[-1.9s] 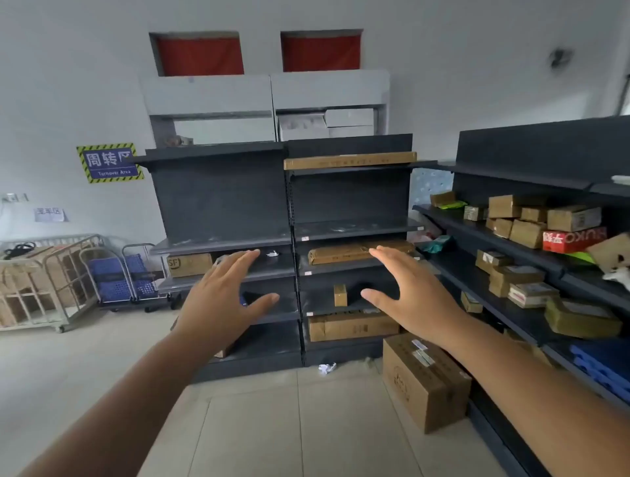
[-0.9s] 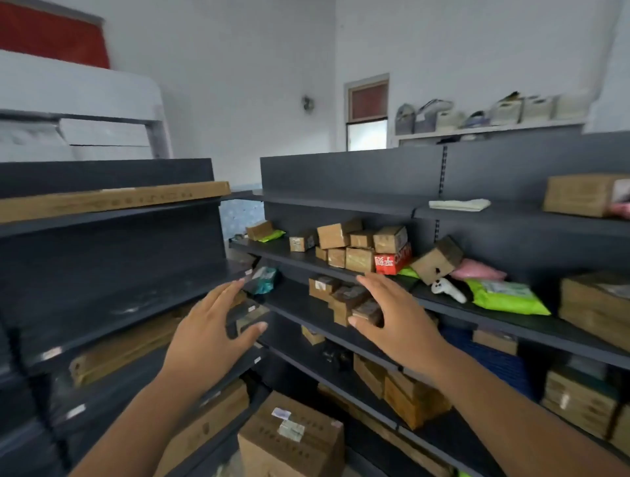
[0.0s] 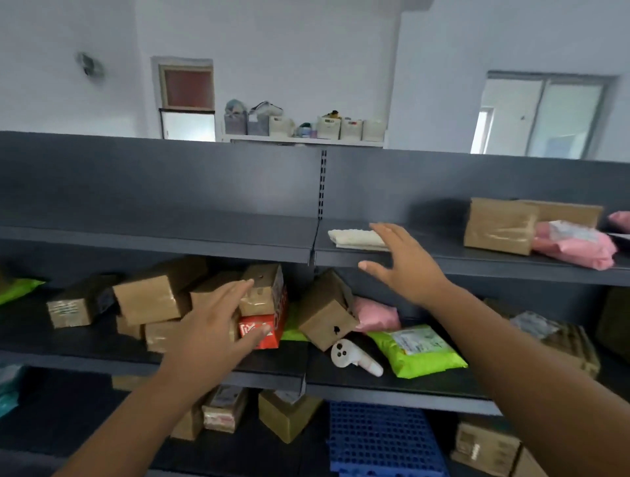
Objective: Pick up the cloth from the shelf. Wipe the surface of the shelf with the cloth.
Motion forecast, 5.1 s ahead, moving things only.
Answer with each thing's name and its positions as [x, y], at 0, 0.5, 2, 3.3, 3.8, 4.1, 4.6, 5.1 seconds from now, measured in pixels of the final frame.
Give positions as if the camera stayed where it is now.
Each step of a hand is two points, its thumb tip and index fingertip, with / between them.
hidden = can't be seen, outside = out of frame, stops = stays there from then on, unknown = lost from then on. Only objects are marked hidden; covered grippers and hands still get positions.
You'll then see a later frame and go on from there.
off-white folded cloth: [358, 239] [348, 249] outside outside outside outside outside hidden
left hand: [268, 324]/[249, 275] [281, 283]/[276, 264] unknown
right hand: [361, 263]/[371, 225] [364, 257]/[353, 238] outside outside outside unknown

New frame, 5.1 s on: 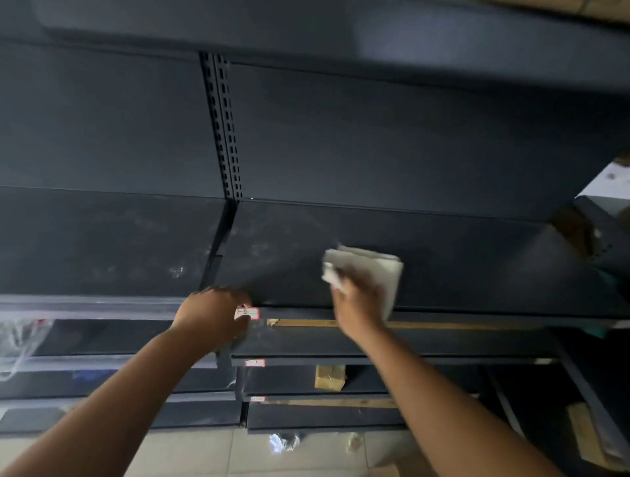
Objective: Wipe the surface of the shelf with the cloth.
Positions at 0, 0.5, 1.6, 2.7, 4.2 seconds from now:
off-white folded cloth: [366, 274] [304, 219] [351, 186] [301, 217] [23, 223]
left hand: [249, 314]/[253, 305] [178, 306]/[185, 295] [177, 309]/[182, 306] [88, 297]/[109, 296] outside
right hand: [338, 284]/[342, 278] [322, 212]/[319, 208] [347, 187]/[350, 184] [292, 235]/[298, 231] [46, 209]/[48, 205]

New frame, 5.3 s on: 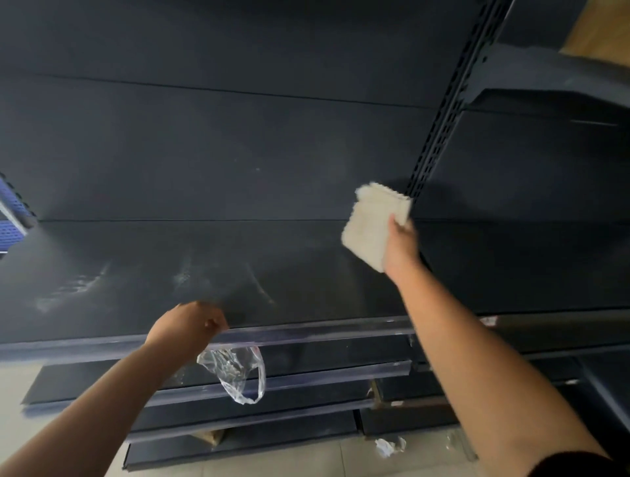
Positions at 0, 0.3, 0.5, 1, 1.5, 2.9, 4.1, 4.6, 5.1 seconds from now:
off-white folded cloth: [375, 224] [412, 238] [311, 238] [345, 197] [233, 228] [116, 241] outside [132, 246] outside
left hand: [211, 328]/[223, 337] [217, 328]/[227, 331] [216, 328]/[229, 331] [215, 324]/[228, 327] [129, 342]/[151, 336] [49, 333]/[54, 345] outside outside outside
right hand: [389, 214]/[389, 210] [390, 234]/[392, 233] [289, 241]/[291, 239] [351, 193]/[352, 190] [207, 232]/[213, 235] [134, 228]/[128, 225] outside [105, 253]/[116, 249] outside

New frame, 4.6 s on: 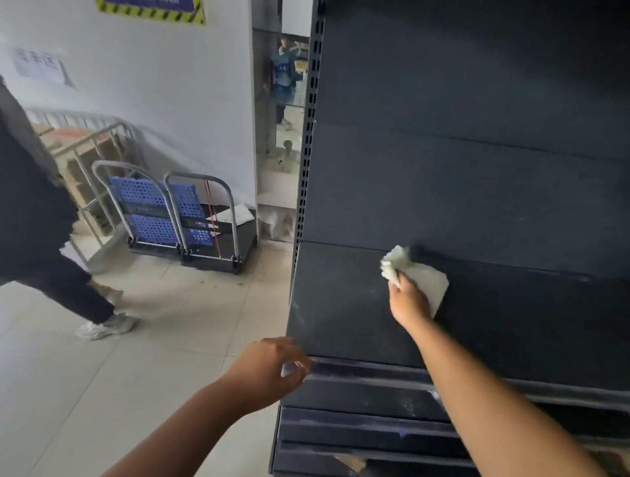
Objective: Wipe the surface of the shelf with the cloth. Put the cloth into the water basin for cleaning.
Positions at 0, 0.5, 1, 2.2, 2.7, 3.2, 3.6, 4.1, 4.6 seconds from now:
off-white folded cloth: [416, 278] [273, 248] [459, 263] [367, 306] [228, 323] [256, 372] [232, 399] outside outside
left hand: [306, 367]/[312, 366] [303, 370]/[309, 370] [312, 352]/[318, 354] [292, 364]/[298, 369] [195, 350]/[203, 373] [210, 342]/[234, 324] [161, 367]/[188, 339] outside/[164, 468] outside
right hand: [393, 282]/[390, 277] [298, 242]/[287, 244] [442, 264]/[441, 262] [344, 314]/[340, 305] [247, 300]/[238, 296] [291, 318]/[263, 333] [278, 334]/[247, 357] [235, 423]/[194, 467] outside

